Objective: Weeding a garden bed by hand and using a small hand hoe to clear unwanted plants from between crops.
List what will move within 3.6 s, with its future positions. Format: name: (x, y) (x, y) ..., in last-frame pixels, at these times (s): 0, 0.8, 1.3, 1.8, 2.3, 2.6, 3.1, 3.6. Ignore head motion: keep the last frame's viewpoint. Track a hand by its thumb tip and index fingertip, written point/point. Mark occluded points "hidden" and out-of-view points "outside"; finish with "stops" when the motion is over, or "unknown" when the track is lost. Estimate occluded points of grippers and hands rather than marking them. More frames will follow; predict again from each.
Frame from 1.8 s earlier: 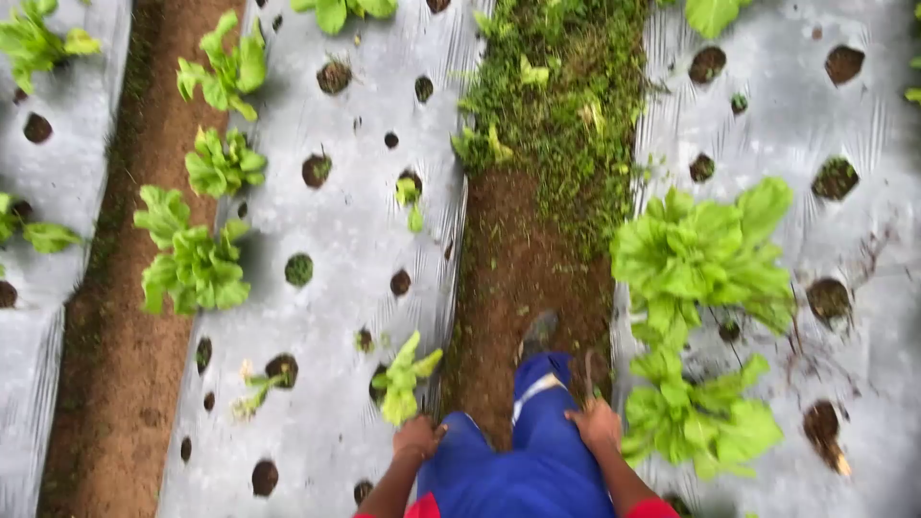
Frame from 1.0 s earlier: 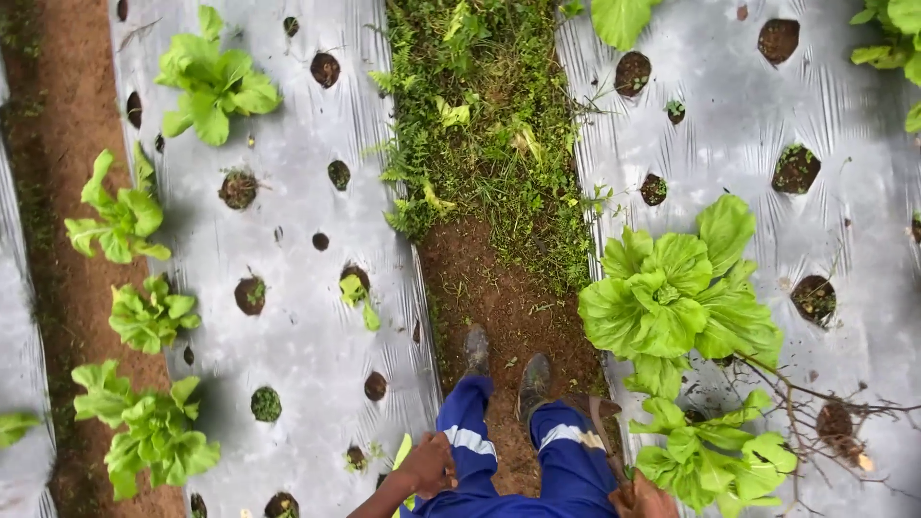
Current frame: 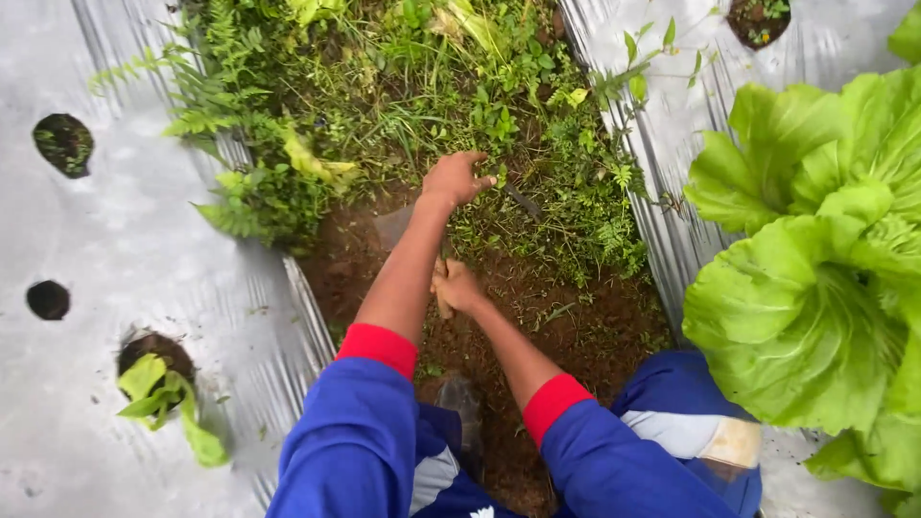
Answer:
left hand: (494, 179)/(486, 157) (540, 243)/(536, 226) (539, 263)/(537, 247) (547, 264)/(543, 251) (569, 254)/(559, 253) (553, 225)/(544, 230) (562, 243)/(547, 234) (573, 270)/(560, 257)
right hand: (435, 275)/(440, 282) (625, 242)/(603, 244) (597, 274)/(573, 275) (596, 261)/(581, 263) (548, 260)/(539, 257) (614, 245)/(596, 251) (634, 262)/(605, 262) (552, 266)/(536, 272)

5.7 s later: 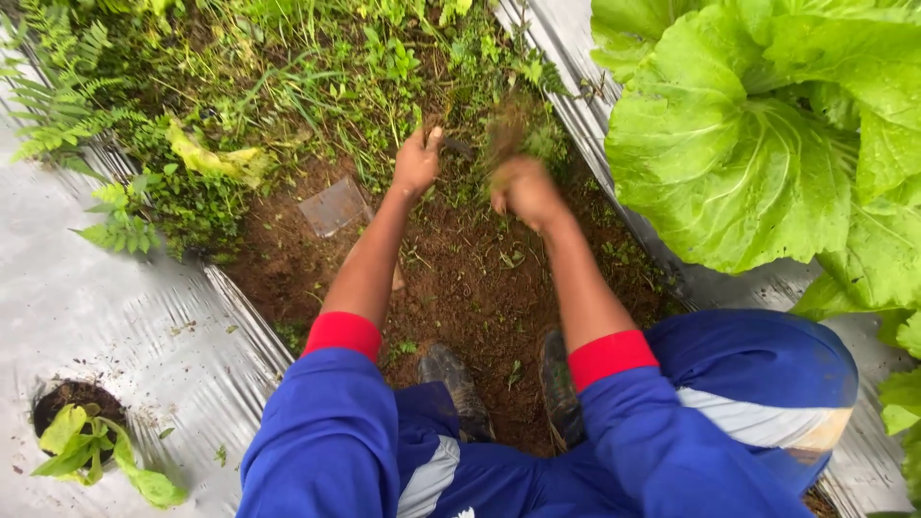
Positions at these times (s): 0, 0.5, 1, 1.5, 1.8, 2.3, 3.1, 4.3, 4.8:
leafy weed clump with roots: (518, 141) (495, 157) (519, 164) (489, 128) (485, 157) (496, 163) hidden hidden hidden
left hand: (445, 134)/(437, 138) (466, 152)/(470, 172) (446, 157)/(443, 170) (483, 127)/(484, 153) (484, 160)/(467, 170) (480, 185)/(480, 171) (457, 134)/(460, 140) (488, 137)/(488, 113) (476, 128)/(467, 136)
right hand: (531, 173)/(523, 183) (505, 148)/(500, 161) (491, 212)/(509, 223) (483, 150)/(473, 166) (490, 174)/(495, 166) (492, 165)/(501, 149) (521, 174)/(528, 177) (503, 159)/(509, 157) (472, 183)/(490, 168)

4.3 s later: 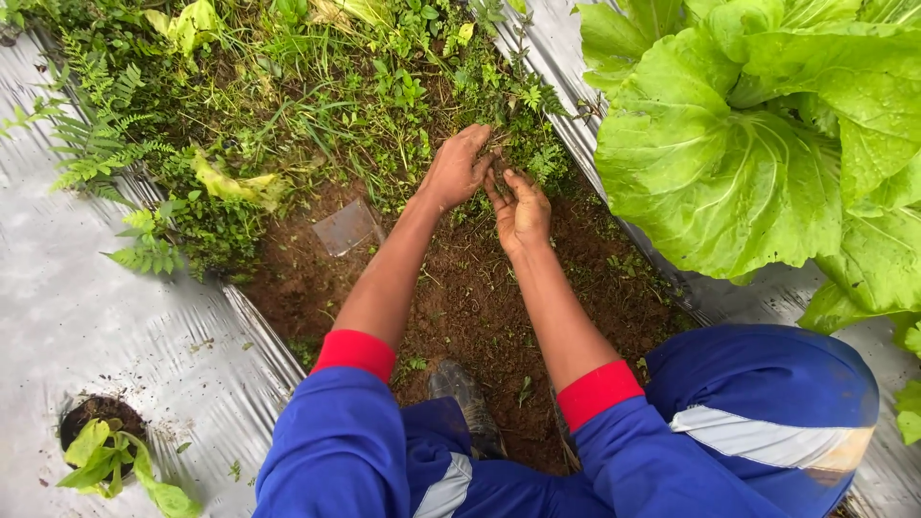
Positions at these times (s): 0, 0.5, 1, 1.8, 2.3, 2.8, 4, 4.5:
left hand: (493, 154)/(492, 131) (481, 145)/(472, 153) (496, 161)/(478, 158) (490, 186)/(473, 170) (479, 173)/(463, 193) (497, 170)/(485, 180) (415, 134)/(447, 159) (495, 145)/(493, 159)
right hand: (507, 174)/(513, 172) (477, 198)/(495, 183) (490, 173)/(492, 170) (551, 171)/(538, 172) (535, 180)/(528, 192) (542, 158)/(528, 170) (500, 221)/(511, 241) (477, 204)/(475, 173)

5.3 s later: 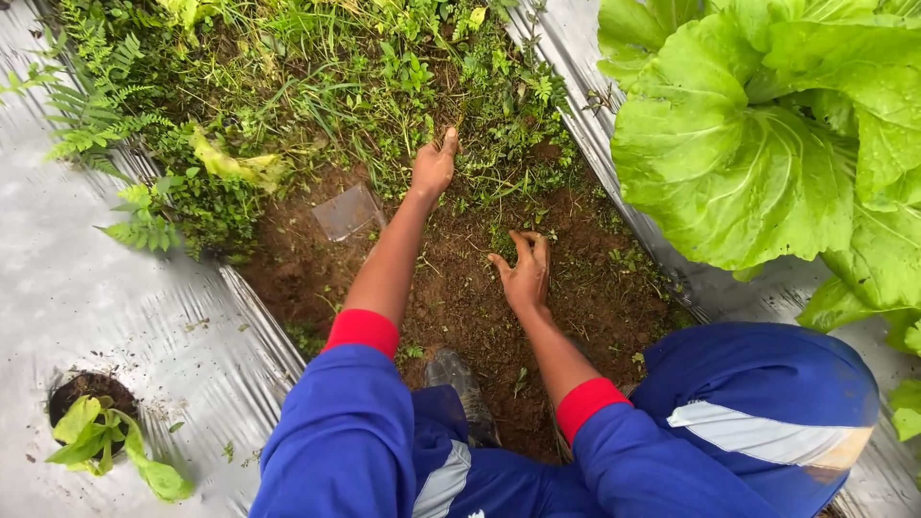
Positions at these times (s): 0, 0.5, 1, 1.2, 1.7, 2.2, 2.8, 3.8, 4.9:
small weed tuft with soil clod: hidden (454, 148) (506, 155) (508, 154) (505, 164) (510, 152) (516, 150) (520, 147) (502, 133)
left hand: (451, 136)/(458, 159) (468, 149)/(460, 166) (527, 169)/(503, 172) (512, 156)/(491, 162) (490, 149)/(484, 167) (488, 125)/(488, 137) (512, 140)/(494, 151) (523, 154)/(503, 158) (523, 143)/(510, 142)
right hand: (489, 259)/(512, 232) (510, 225)/(510, 222) (528, 160)/(528, 161) (526, 159)/(529, 158) (509, 170)/(514, 163) (519, 160)/(520, 150) (519, 152)/(520, 151) (536, 157)/(538, 154) (556, 141)/(553, 142)

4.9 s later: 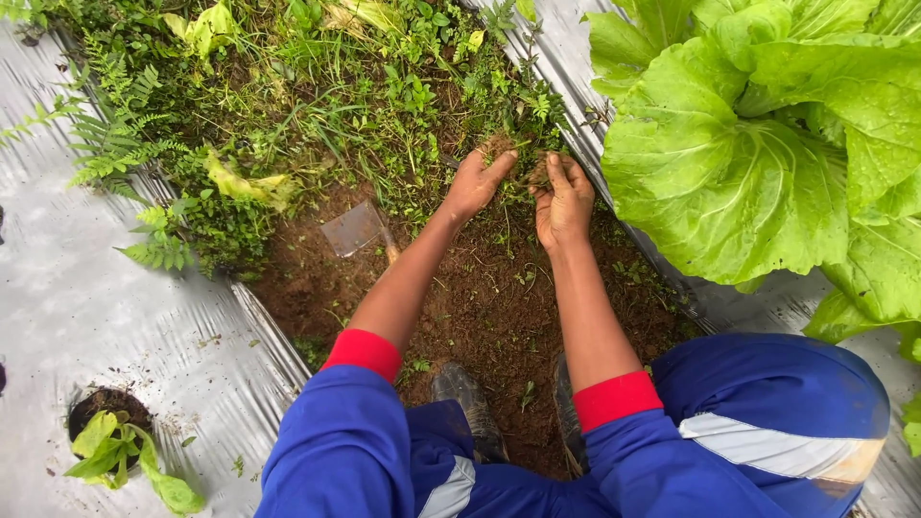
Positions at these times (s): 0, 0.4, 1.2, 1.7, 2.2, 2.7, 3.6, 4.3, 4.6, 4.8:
small weed tuft with soil clod: (499, 148) (507, 158) (510, 318) hidden hidden hidden hidden hidden hidden hidden
left hand: (520, 157)/(509, 157) (527, 166)/(515, 167) (522, 296)/(513, 285) (493, 179)/(486, 195) (468, 150)/(460, 167) (474, 145)/(461, 149) (478, 182)/(464, 203) (481, 181)/(469, 200) (463, 188)/(444, 192) (463, 182)/(447, 188)
right hand: (553, 155)/(550, 156) (534, 153)/(536, 160) (544, 189)/(548, 187) (500, 230)/(494, 220) (498, 330)/(501, 311) (533, 352)/(523, 335) (535, 230)/(528, 235) (516, 212)/(492, 239) (498, 241)/(488, 259) (494, 267)/(486, 284)

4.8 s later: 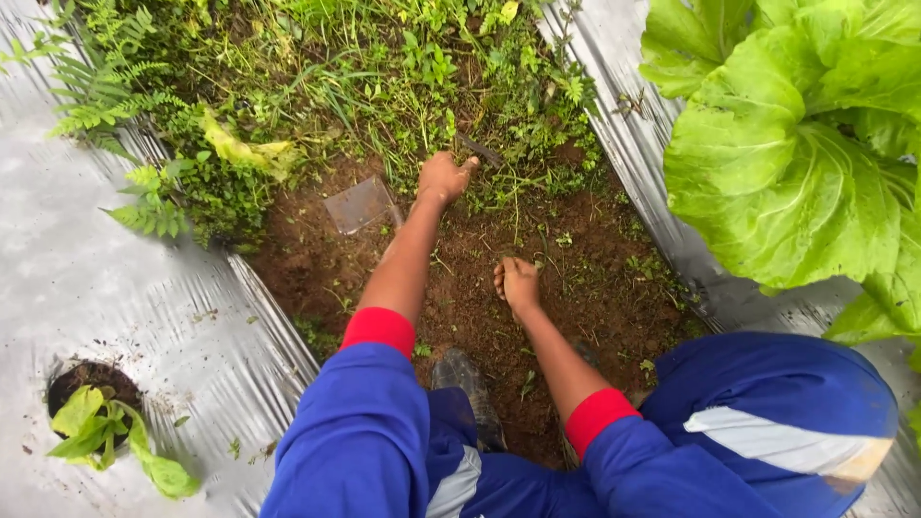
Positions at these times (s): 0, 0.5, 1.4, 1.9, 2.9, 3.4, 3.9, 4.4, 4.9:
left hand: (479, 160)/(460, 165) (446, 124)/(430, 127) (432, 93)/(421, 108) (414, 126)/(394, 128) (433, 130)/(415, 128) (433, 133)/(416, 133) (433, 133)/(418, 133) (438, 142)/(420, 141) (432, 129)/(419, 134)
right hand: (505, 250)/(495, 268) (484, 215)/(474, 229) (456, 210)/(471, 217) (501, 164)/(502, 152) (472, 181)/(473, 175) (490, 139)/(460, 114) (488, 127)/(489, 116) (493, 143)/(506, 127) (503, 172)/(501, 160)

